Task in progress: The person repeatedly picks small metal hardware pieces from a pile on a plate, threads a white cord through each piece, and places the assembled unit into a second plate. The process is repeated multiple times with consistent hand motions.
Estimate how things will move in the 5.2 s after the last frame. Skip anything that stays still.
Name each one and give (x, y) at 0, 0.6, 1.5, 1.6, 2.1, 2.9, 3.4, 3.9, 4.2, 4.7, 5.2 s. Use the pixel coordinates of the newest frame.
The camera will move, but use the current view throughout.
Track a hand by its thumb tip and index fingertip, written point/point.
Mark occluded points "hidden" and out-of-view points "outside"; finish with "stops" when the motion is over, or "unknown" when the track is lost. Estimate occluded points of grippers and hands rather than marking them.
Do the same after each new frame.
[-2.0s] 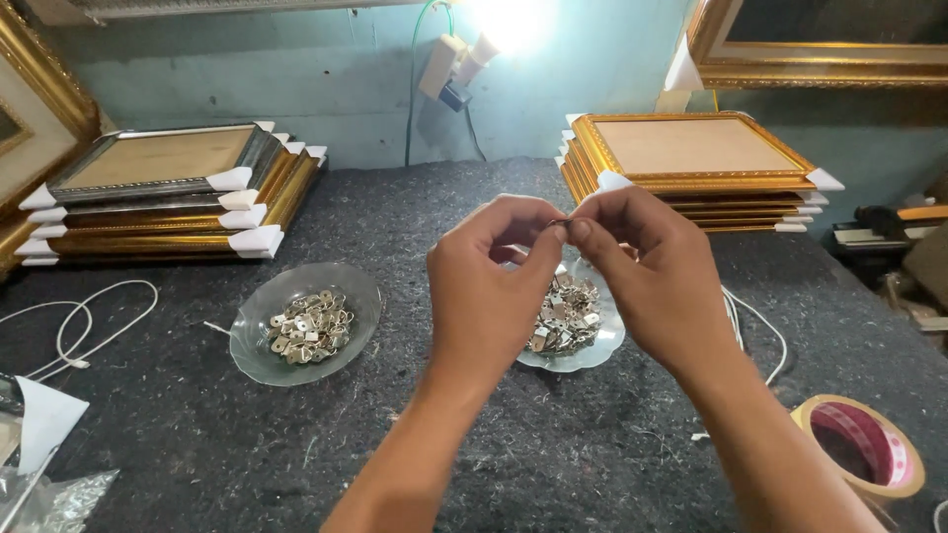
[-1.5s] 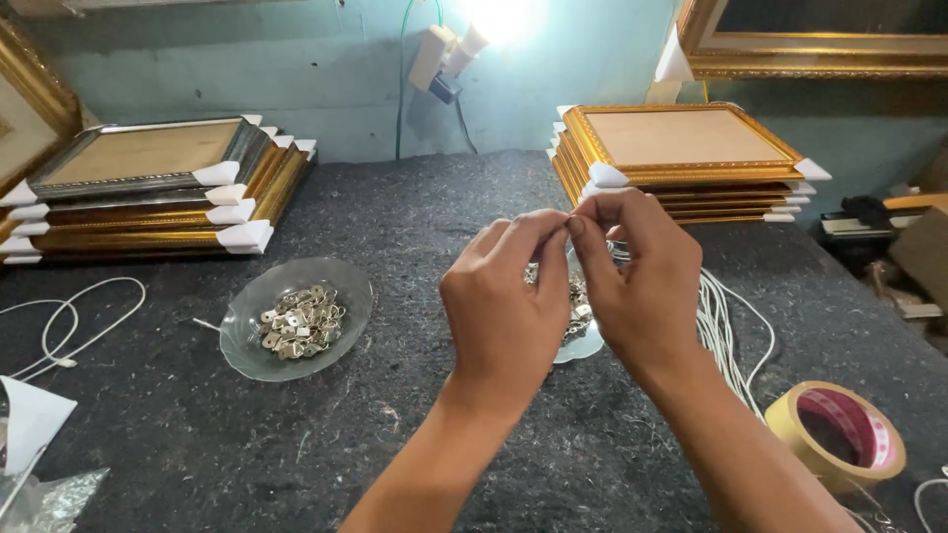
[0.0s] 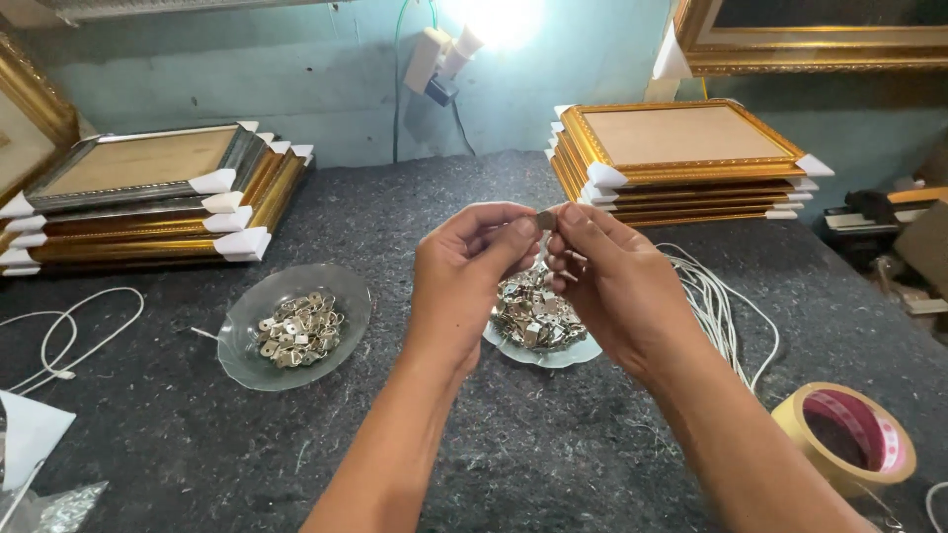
small metal hanger piece: (545, 221) (548, 217) (268, 223) (230, 226) hidden hidden hidden hidden hidden hidden hidden
left hand: (534, 226)/(534, 212) (542, 225)/(540, 214) (264, 226)/(271, 226) (229, 227)/(229, 226) (158, 187)/(192, 198) (516, 281)/(517, 271) (531, 288)/(539, 279) (521, 270)/(522, 268) stops
right hand: (566, 208)/(551, 224) (557, 229)/(553, 200) (560, 221)/(558, 206) (557, 226)/(554, 209) (562, 225)/(560, 205) (545, 345)/(528, 326) (539, 288)/(533, 290) (588, 335)/(577, 326) (583, 340)/(574, 331) (580, 305)/(576, 307) (572, 310)/(574, 317)

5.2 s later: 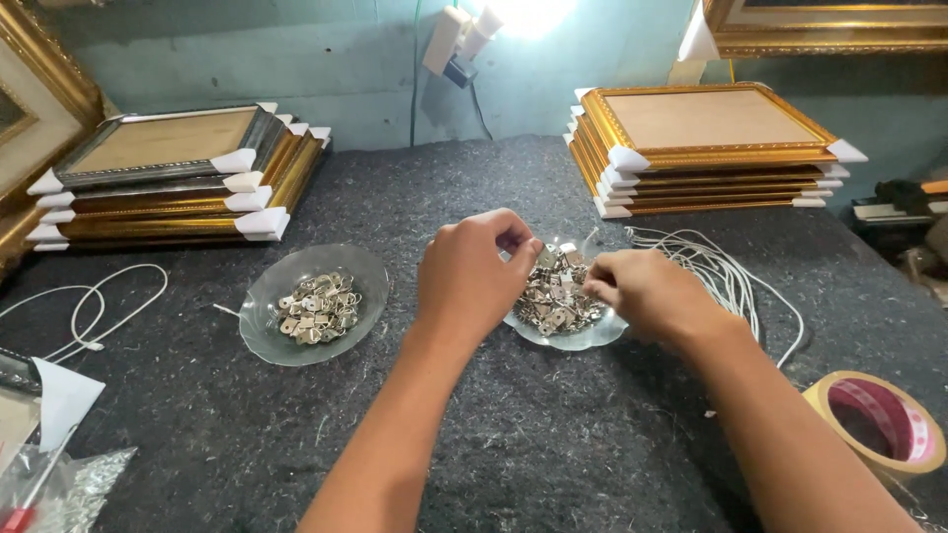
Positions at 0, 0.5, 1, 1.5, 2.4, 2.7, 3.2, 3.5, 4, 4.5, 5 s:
small metal hanger piece: (541, 250) (534, 246) (534, 249) (537, 248) (546, 234) (543, 223) (549, 222) (549, 222) (558, 202) (574, 201) (579, 204)
small metal wire ring: hidden hidden hidden (586, 261) (580, 237) (564, 234) (559, 225) (556, 230) (564, 213) (573, 211) hidden
left hand: (535, 251)/(537, 251) (528, 249)/(530, 247) (527, 253)/(532, 251) (529, 252)/(531, 248) (530, 230)/(531, 233) (524, 218)/(524, 229) (535, 218)/(538, 229) (533, 216)/(537, 229) (561, 220)/(554, 196) (567, 211)/(569, 199) (564, 204)/(580, 200)
right hand: (590, 293)/(591, 300) (600, 263)/(586, 253) (581, 293)/(583, 292) (592, 267)/(585, 260) (579, 233)/(588, 219) (563, 233)/(572, 215) (554, 229)/(559, 208) (555, 237)/(554, 211) (563, 224)/(571, 203) (561, 232)/(578, 184) (580, 209)/(585, 198)

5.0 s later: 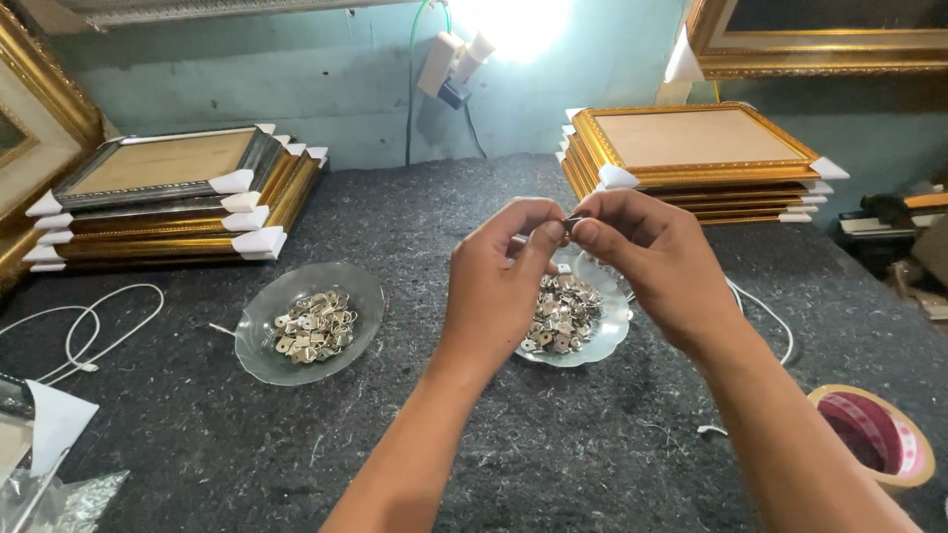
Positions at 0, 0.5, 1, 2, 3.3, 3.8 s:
small metal hanger piece: (569, 224) (576, 216) (577, 216) (569, 214) (546, 220) (482, 214)
left hand: (554, 224)/(570, 220) (561, 220)/(567, 217) (568, 222)/(570, 216) (563, 215)/(557, 206) (535, 228)/(529, 220) (469, 212)/(475, 215)
right hand: (570, 228)/(575, 217) (598, 205)/(576, 216) (589, 205)/(569, 220) (610, 188)/(572, 206) (613, 204)/(594, 191) (607, 208)/(590, 218)

